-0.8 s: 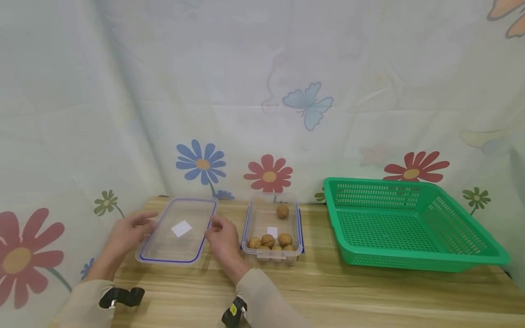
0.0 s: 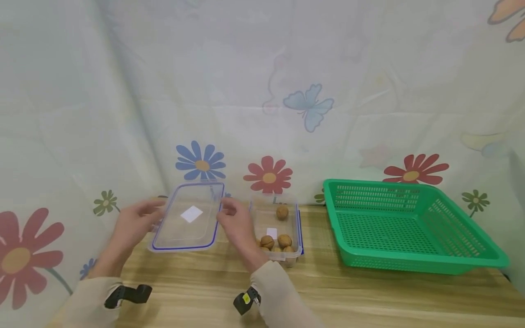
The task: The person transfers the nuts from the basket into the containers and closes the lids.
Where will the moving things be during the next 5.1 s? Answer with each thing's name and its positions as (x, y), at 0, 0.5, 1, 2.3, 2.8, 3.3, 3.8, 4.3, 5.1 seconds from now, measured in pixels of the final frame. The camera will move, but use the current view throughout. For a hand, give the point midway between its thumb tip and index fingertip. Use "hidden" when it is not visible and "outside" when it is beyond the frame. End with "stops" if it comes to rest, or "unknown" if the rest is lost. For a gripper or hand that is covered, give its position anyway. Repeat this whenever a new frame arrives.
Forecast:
clear plastic lid with blue rim: (189, 217) (205, 209) (229, 203) (273, 200) (270, 194) (270, 185) (272, 186) (273, 194) (272, 205)
left hand: (163, 203) (175, 196) (199, 192) (240, 188) (239, 191) (239, 187) (240, 186) (241, 183) (242, 192)
right hand: (216, 206) (231, 198) (255, 195) (298, 191) (295, 191) (294, 188) (295, 187) (295, 183) (294, 192)

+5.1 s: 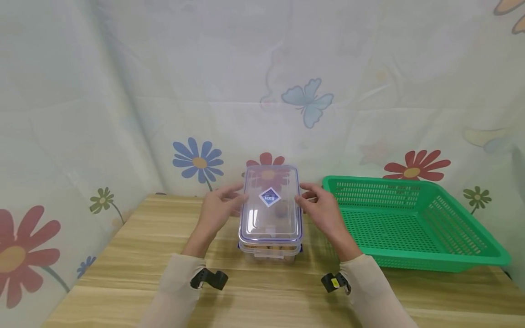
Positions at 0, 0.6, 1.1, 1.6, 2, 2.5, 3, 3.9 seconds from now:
clear plastic lid with blue rim: (271, 203) (271, 211) (271, 217) (270, 219) stops
left hand: (240, 189) (242, 198) (244, 202) (243, 205) (243, 207) stops
right hand: (293, 190) (290, 200) (290, 207) (288, 208) (286, 209) (286, 210) (289, 210) (288, 213)

